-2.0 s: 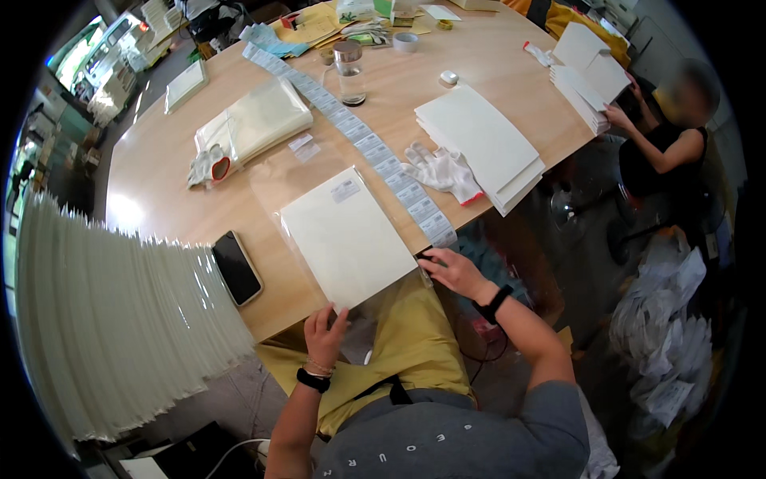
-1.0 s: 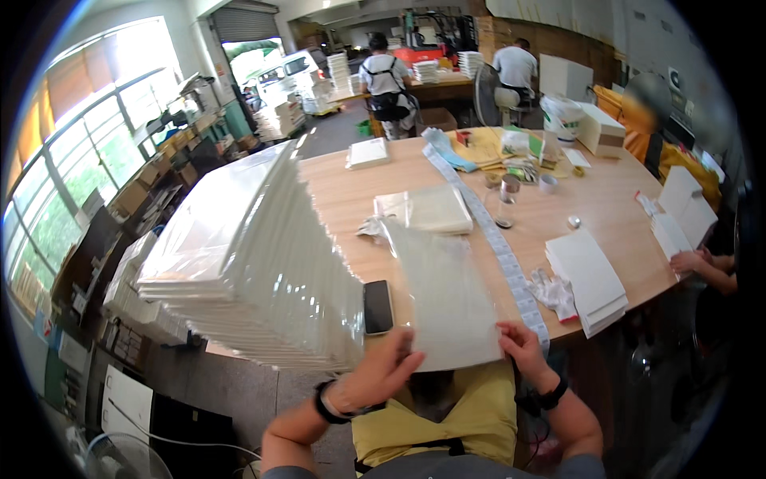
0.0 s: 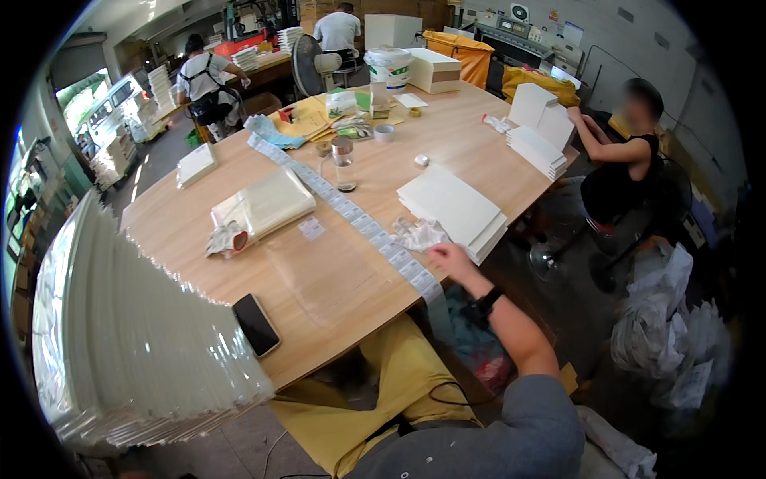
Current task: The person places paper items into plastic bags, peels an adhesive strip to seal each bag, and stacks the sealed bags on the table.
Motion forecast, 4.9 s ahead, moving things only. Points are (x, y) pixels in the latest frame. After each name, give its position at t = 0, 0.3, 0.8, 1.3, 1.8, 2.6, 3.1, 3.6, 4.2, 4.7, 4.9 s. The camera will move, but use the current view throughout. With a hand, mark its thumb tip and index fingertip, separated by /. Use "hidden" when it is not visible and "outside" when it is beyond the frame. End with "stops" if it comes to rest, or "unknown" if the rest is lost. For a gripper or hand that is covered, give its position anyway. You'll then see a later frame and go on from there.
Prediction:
white paper sheet: (449, 204) (439, 202) (440, 192) (388, 309) (370, 295) (346, 296) (345, 299) (341, 305) (343, 314) (340, 312) (302, 285)
clear plastic bag with label: (305, 273) (305, 273) (300, 269) (308, 267) (307, 263) (348, 298) (346, 301) (341, 308) (342, 315) (340, 312) (301, 283)
left hand: outside (257, 417)/(251, 407) (325, 313)/(321, 307) (309, 298)/(306, 298) (293, 290)/(298, 294) (375, 355)/(374, 348) (344, 372)/(358, 369) (335, 380)/(340, 378) (335, 370)/(332, 372) (329, 355)/(327, 354) (303, 374)/(290, 365)
right hand: (430, 257)/(429, 251) (460, 247)/(466, 229) (470, 202)/(469, 208) (440, 303)/(431, 306) (415, 304)/(410, 306) (376, 340)/(369, 340) (356, 374)/(356, 369) (485, 319)/(483, 314) (404, 324)/(408, 323) (396, 322)/(393, 308) (374, 312)/(364, 294)

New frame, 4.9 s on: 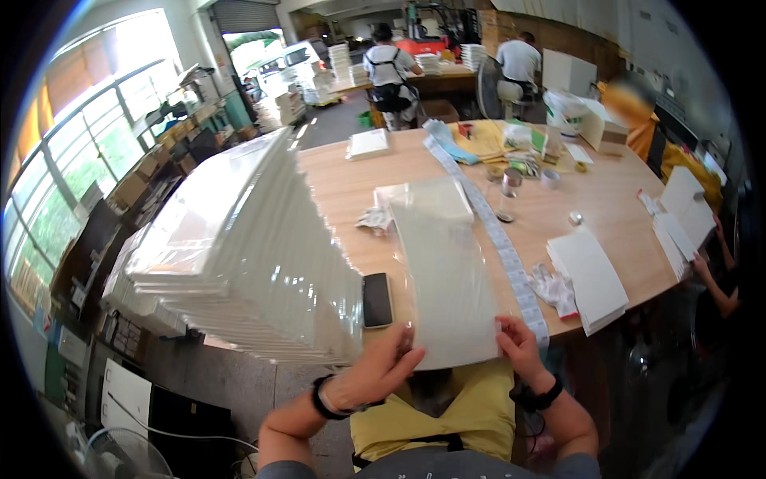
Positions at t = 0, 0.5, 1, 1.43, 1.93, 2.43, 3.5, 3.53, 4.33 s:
white paper sheet: (446, 287) (192, 208) stops
clear plastic bag with label: (446, 285) (192, 208) stops
white paper sheet: (589, 275) (589, 275) (589, 275) (585, 276) (586, 275) (587, 271) (506, 333) (506, 335) (471, 315)
clear plastic bag with label: hidden (450, 281) (450, 281) (450, 281) (450, 281) (450, 281) (451, 274) (458, 277) (471, 317)
left hand: (420, 353)/(414, 342) (123, 252)/(133, 232) (172, 366)/(178, 344) (407, 371)/(414, 364) (446, 367)/(452, 361) (449, 351)/(453, 344) (449, 305)/(450, 311) (451, 310)/(452, 315) (463, 374)/(468, 372)
right hand: (497, 336)/(497, 317) (207, 211)/(215, 236) (566, 301)/(562, 301) (609, 318)/(604, 319) (616, 314)/(611, 315) (619, 306)/(612, 307) (539, 363)/(538, 358) (537, 365)/(536, 360) (483, 360)/(481, 355)

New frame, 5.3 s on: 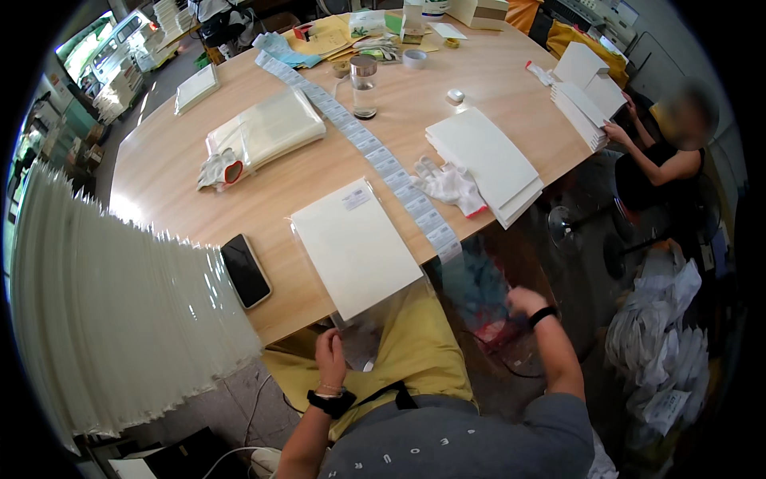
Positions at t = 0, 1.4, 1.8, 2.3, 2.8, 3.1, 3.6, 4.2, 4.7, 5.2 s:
white paper sheet: (356, 248) (253, 242) hidden hidden hidden hidden hidden (24, 275) hidden hidden
clear plastic bag with label: (356, 250) (246, 245) hidden hidden hidden hidden hidden (24, 275) hidden hidden
tall stack of bagged papers: (120, 305) (120, 305) (120, 305) (120, 305) (120, 305) (120, 305) (101, 299) (107, 279) hidden hidden
left hand: (341, 337)/(339, 329) (255, 449)/(226, 430) unknown
right hand: (510, 293)/(510, 288) (385, 291)/(368, 264) unknown

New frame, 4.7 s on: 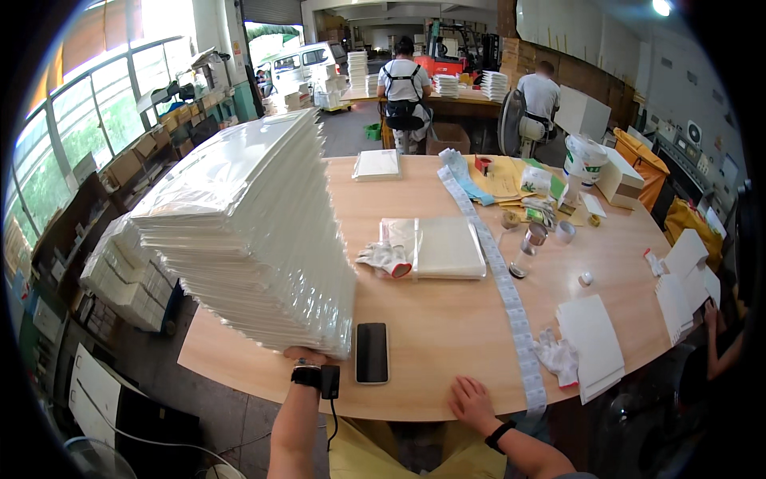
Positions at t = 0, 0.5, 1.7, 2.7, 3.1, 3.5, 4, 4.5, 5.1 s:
bunch of clear plastic bags: (436, 247) (436, 247) (436, 247) (436, 247) (436, 247) (439, 246) (436, 247) (439, 246) (435, 226)
right hand: (453, 403)/(456, 387) (455, 407)/(457, 391) (454, 410)/(455, 396) (452, 406)/(453, 395) (489, 369)/(484, 364) (491, 298)/(489, 297) (480, 272)/(480, 268) (476, 274)/(477, 266) (470, 279)/(470, 270)

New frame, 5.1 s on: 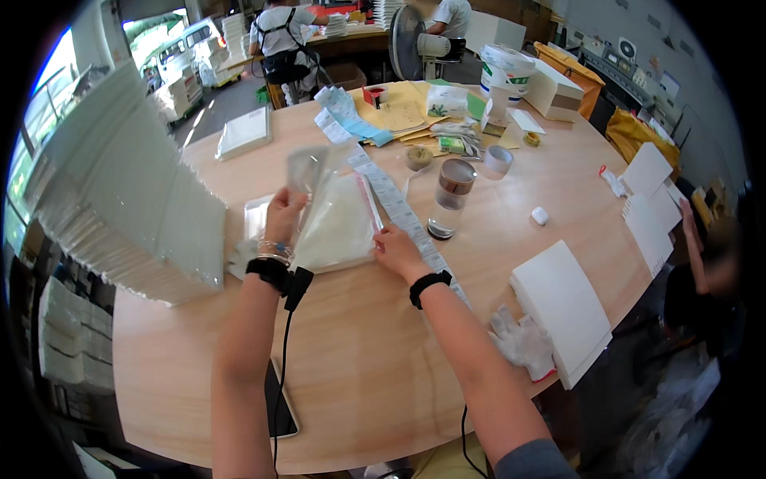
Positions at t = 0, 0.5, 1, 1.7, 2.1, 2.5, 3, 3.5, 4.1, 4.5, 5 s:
bunch of clear plastic bags: (305, 198) (287, 213) (370, 381) stops
white paper sheet: (561, 308) (561, 308) (561, 308) (561, 308) (562, 304) (559, 287) (533, 396) (448, 449) (442, 446) (395, 386) (394, 397)
clear plastic bag: hidden hidden hidden hidden hidden hidden (372, 376) (374, 376) (409, 388) (393, 384) (394, 397)
left hand: (305, 196)/(305, 194) (272, 186)/(259, 165) (343, 452)/(329, 431) (335, 445)/(320, 427) outside/(332, 475) (358, 458)/(357, 449) (365, 422)/(359, 419) (349, 425)/(335, 412) (432, 457)/(429, 445) (408, 458)/(409, 447) (364, 469)/(381, 465)
right hand: (377, 253)/(375, 240) (349, 333)/(387, 278) (420, 396)/(416, 380) (467, 399)/(470, 386) (565, 364)/(576, 346) (600, 322)/(587, 333) (572, 441)/(560, 438) (495, 478)/(488, 476) outside (412, 459)/(402, 448) outside

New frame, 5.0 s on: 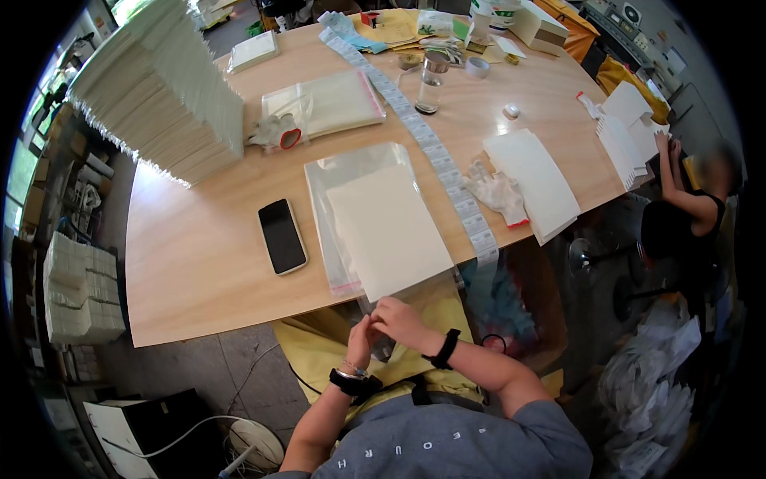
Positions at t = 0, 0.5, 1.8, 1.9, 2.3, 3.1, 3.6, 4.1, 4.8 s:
white paper sheet: (389, 231) (392, 234) (391, 253) (393, 251) (393, 251) (393, 251) (391, 253) (228, 278) (234, 277)
clear plastic bag: (389, 231) (391, 234) (391, 253) (393, 251) (393, 251) (393, 251) (391, 253) (228, 278) (234, 277)
long strip of labels: (425, 138) (425, 138) (429, 141) (434, 143) (428, 142) (408, 128) stops
small printed label: hidden hidden hidden hidden (485, 260) (396, 206) (395, 202) (234, 232) (234, 231)
left hand: (364, 316)/(379, 314) (357, 321)/(356, 310) (351, 310)/(346, 315) (358, 307)/(351, 307) (474, 256)/(463, 266) (358, 327)/(350, 320) (377, 318)/(374, 305) (217, 336)/(204, 321) (378, 290)/(382, 266)
right hand: (376, 323)/(380, 319) (541, 302)/(542, 299) (491, 255)/(498, 257) (490, 254)/(494, 253) (498, 264)/(497, 254) (405, 195)/(405, 193) (452, 277)/(454, 281) (270, 303)/(280, 306) (517, 251)/(512, 254)

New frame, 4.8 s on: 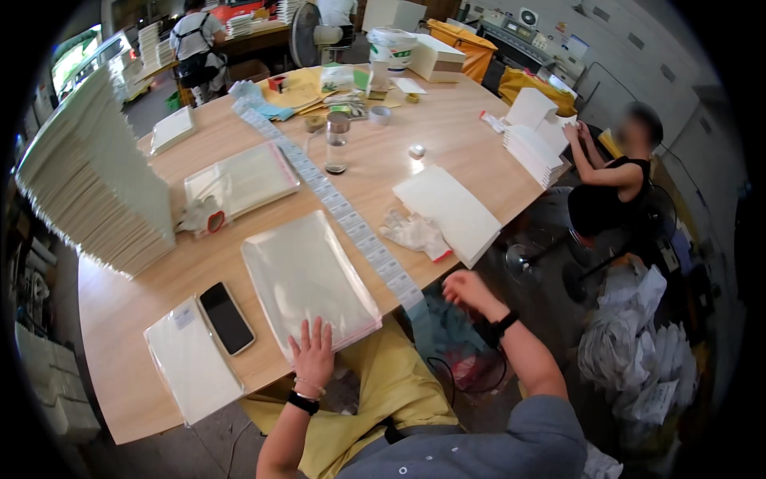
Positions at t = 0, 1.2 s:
white paper sheet: (449, 212) (396, 363)
left hand: (328, 350)/(325, 327) (324, 335)/(306, 326)
right hand: (449, 282)/(445, 286) (456, 345)/(443, 336)

